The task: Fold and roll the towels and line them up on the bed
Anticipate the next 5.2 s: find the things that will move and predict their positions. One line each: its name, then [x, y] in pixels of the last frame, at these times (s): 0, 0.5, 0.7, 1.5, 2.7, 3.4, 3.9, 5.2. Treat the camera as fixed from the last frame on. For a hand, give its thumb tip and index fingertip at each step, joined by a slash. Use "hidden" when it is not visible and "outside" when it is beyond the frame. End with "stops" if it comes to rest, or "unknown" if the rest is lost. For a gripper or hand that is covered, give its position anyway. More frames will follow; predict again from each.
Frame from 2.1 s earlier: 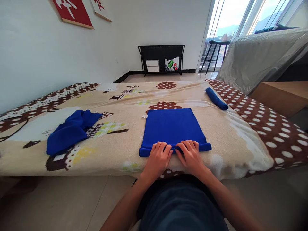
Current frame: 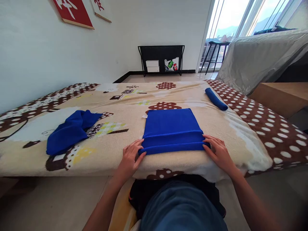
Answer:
left hand: [144, 153]/[145, 150] [168, 150]/[176, 141] [163, 146]/[163, 137] [144, 145]/[145, 136] [157, 140]/[156, 133] [159, 136]/[160, 130] [150, 135]/[151, 128] [163, 141]/[163, 135]
right hand: [205, 146]/[203, 142] [178, 149]/[172, 144] [185, 143]/[184, 135] [202, 138]/[201, 131] [190, 137]/[189, 130] [188, 132]/[186, 129] [197, 130]/[195, 125] [185, 138]/[185, 131]

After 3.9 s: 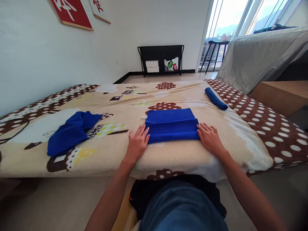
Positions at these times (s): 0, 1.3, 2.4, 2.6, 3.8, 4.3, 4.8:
left hand: [150, 135]/[151, 128] [163, 141]/[163, 135] [158, 137]/[158, 132] [160, 139]/[161, 134] [151, 138]/[152, 136] [150, 137]/[153, 133] [148, 125]/[146, 128]
right hand: [197, 130]/[195, 125] [184, 138]/[184, 131] [187, 132]/[186, 128] [186, 133]/[185, 130] [192, 131]/[192, 129] [195, 130]/[194, 126] [193, 119]/[194, 122]

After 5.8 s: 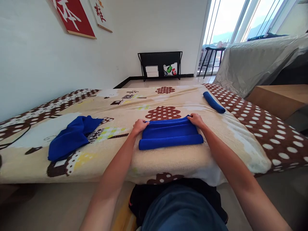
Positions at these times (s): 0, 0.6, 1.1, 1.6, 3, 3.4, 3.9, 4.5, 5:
left hand: [149, 122]/[146, 125] [161, 130]/[164, 125] [145, 133]/[147, 129] [147, 143]/[152, 139] [149, 153]/[154, 144] [147, 148]/[152, 147] [152, 151]/[154, 141] [149, 145]/[150, 141] [154, 139]/[153, 133]
right hand: [188, 116]/[189, 119] [177, 125]/[175, 121] [197, 127]/[193, 122] [194, 137]/[190, 136] [194, 146]/[187, 139] [191, 144]/[187, 144] [191, 148]/[185, 138] [187, 141]/[187, 136] [186, 134]/[185, 129]

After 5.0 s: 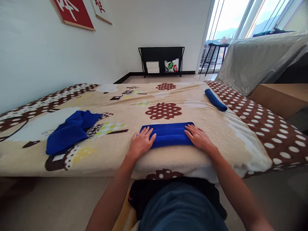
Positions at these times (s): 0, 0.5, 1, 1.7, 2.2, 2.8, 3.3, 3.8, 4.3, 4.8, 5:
blue towel: [168, 135] [168, 136] [167, 132] [168, 131] [168, 136] [168, 134] [168, 132] [176, 133] [186, 116] [188, 119] [191, 117]
left hand: [154, 135]/[153, 129] [140, 153]/[144, 144] [158, 138]/[164, 130] [145, 141]/[152, 131] [150, 138]/[157, 134] [148, 141]/[150, 131] [149, 139]/[150, 130] [148, 149]/[152, 138] [183, 155]/[180, 146] [184, 156]/[180, 145] [185, 154]/[181, 141]
right hand: [186, 131]/[185, 126] [199, 148]/[193, 139] [178, 138]/[171, 128] [193, 136]/[187, 128] [187, 136]/[180, 131] [191, 136]/[187, 127] [190, 136]/[186, 126] [201, 126]/[199, 114] [168, 86]/[173, 80] [174, 91]/[177, 83] [178, 85]/[182, 78]

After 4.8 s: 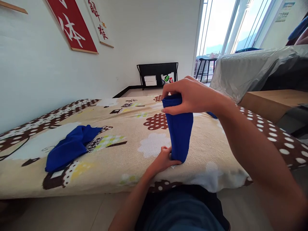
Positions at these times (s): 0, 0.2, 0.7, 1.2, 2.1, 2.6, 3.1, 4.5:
blue towel: [179, 130] [182, 127] [185, 124] [220, 108] [201, 105] [202, 108] [200, 110] [200, 110]
blue towel: [71, 147] [71, 147] [71, 147] [71, 147] [71, 147] [75, 143] [109, 135] [173, 127]
left hand: [182, 164]/[178, 154] [182, 163]/[178, 150] [183, 165]/[179, 147] [184, 165]/[182, 150] [178, 164]/[180, 157] [93, 143]/[85, 147] [109, 120]/[104, 119] [137, 118]/[140, 115]
right hand: [164, 108]/[166, 101] [167, 103]/[171, 97] [170, 99]/[175, 91] [209, 78]/[216, 73] [205, 107]/[207, 106] [209, 117]/[209, 114] [184, 119]/[184, 119] [179, 112]/[178, 114]

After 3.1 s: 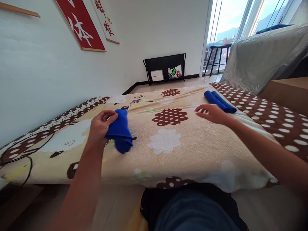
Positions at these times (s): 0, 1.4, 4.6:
blue towel: [120, 130] [185, 122] [171, 122]
left hand: [119, 115]/[114, 114] [146, 113]/[149, 110] [104, 101]/[98, 98]
right hand: [196, 113]/[196, 113] [193, 105]/[190, 108] [246, 71]/[247, 70]

